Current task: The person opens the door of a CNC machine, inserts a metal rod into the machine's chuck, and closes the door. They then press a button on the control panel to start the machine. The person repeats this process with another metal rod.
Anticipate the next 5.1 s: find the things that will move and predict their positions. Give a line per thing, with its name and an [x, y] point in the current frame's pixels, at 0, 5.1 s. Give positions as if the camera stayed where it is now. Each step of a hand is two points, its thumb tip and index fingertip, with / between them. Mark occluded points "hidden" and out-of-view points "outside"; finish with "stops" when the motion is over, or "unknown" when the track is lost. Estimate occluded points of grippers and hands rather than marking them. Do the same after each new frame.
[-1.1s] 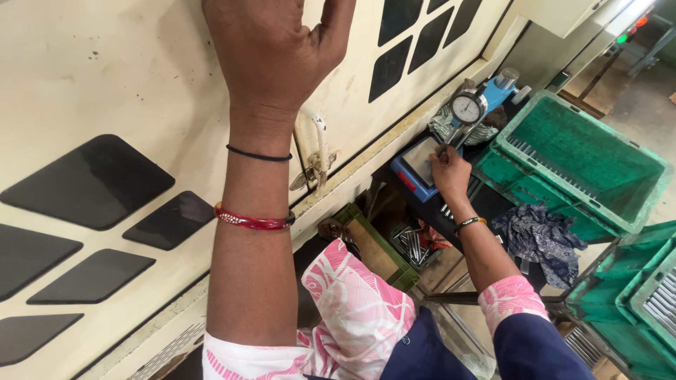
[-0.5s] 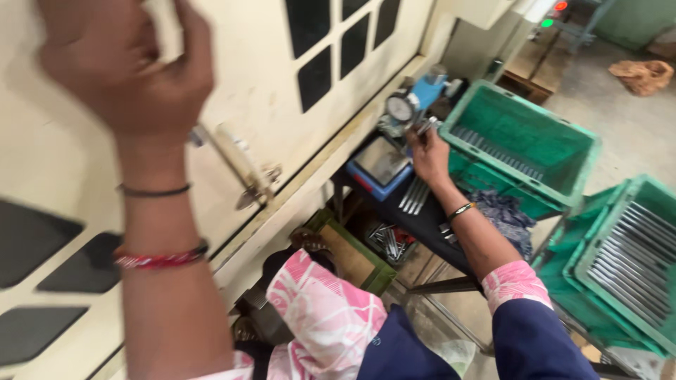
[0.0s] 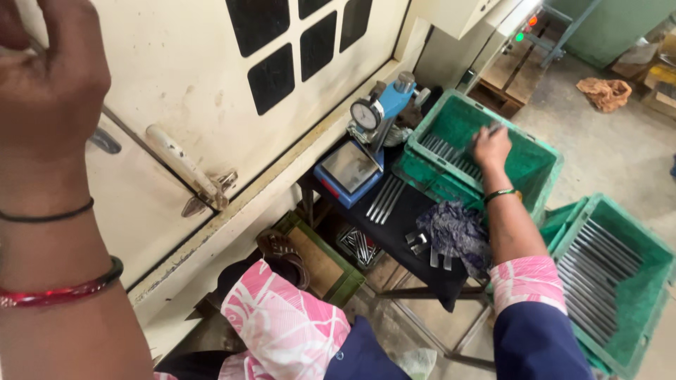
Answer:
short steel rod: [392, 203] [410, 205]
right hand: [476, 128]/[492, 127] [395, 199]/[407, 198]

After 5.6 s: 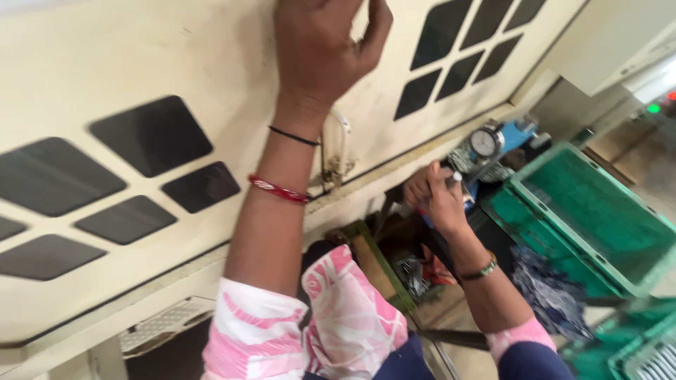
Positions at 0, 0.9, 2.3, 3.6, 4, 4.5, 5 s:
short steel rod: [452, 180] [346, 93] [337, 94] stops
left hand: outside [393, 24]/outside outside outside stops
right hand: [434, 164]/[423, 186] [315, 90]/[318, 78] [311, 83]/[309, 83] [314, 86]/[305, 86] stops

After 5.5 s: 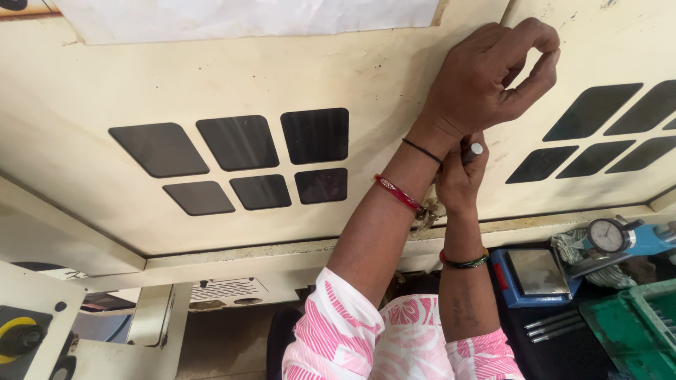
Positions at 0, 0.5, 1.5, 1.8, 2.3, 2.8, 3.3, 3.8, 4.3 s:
left hand: [556, 58]/[548, 57] [555, 56]/[548, 56] [555, 58]/[548, 55] [554, 58]/[548, 55] [554, 57]/[548, 55] [554, 59]/[548, 56] [555, 57]/[549, 57] [554, 58]/[548, 56] [521, 98]/[527, 79]
right hand: [453, 136]/[446, 132] [453, 135]/[447, 132] [454, 136]/[447, 132] [454, 136]/[447, 131] [453, 136]/[446, 132] [453, 135]/[447, 126] [454, 136]/[448, 128] [455, 137]/[448, 129] [434, 144]/[454, 117]

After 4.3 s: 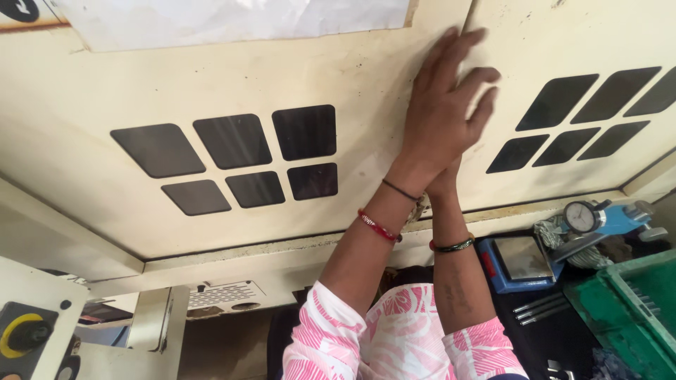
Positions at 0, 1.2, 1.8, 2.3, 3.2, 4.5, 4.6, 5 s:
left hand: [490, 87]/[494, 70] [456, 129]/[446, 94] [455, 130]/[446, 94] stops
right hand: [417, 137]/[434, 111] [431, 129]/[434, 102] [432, 130]/[429, 109] [429, 128]/[422, 114] [428, 131]/[422, 124] [428, 129]/[426, 110] [427, 129]/[426, 110] [429, 128]/[423, 118]

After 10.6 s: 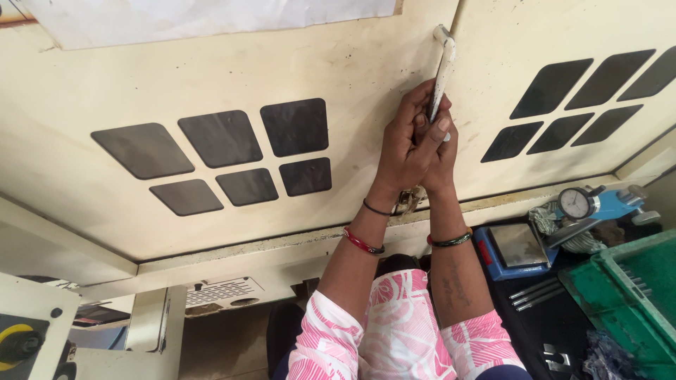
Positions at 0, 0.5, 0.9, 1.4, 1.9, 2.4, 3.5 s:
right hand: [423, 118]/[415, 107] [422, 117]/[413, 108] [423, 117]/[415, 104] [425, 118]/[423, 94] [422, 119]/[417, 105] stops

